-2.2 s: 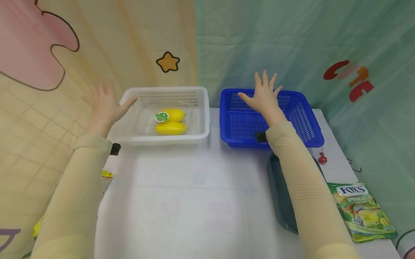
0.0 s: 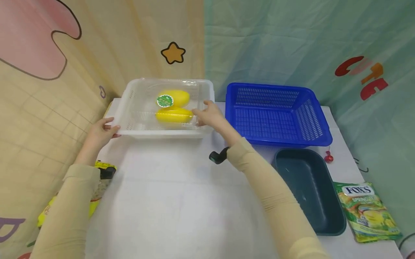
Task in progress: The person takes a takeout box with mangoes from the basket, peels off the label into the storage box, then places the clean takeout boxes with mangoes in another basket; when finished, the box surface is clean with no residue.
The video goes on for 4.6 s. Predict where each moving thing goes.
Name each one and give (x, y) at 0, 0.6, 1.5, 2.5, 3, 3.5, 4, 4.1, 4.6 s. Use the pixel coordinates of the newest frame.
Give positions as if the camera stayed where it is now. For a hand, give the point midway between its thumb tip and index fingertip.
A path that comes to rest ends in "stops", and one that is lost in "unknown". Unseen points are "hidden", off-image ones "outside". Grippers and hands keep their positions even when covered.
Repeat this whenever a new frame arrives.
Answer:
clear plastic takeout box with mangoes: (170, 105) (208, 169) (221, 173) stops
round green and white label: (165, 101) (208, 169) (221, 174) (221, 174) (220, 175) (220, 174) (242, 165) (267, 163) (296, 177)
left hand: (113, 121) (113, 121) (165, 154) (187, 168) stops
right hand: (198, 106) (246, 160) (253, 176) (241, 165) (214, 173) (213, 174) (253, 163) (267, 162) (294, 172)

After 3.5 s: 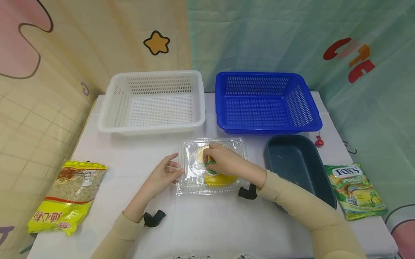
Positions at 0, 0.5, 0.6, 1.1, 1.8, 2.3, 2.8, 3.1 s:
round green and white label: (212, 168) (234, 157) (259, 153) (288, 165) (285, 167) stops
right hand: (205, 168) (244, 154) (259, 152) (286, 160) (296, 145) (320, 116) (319, 115) unknown

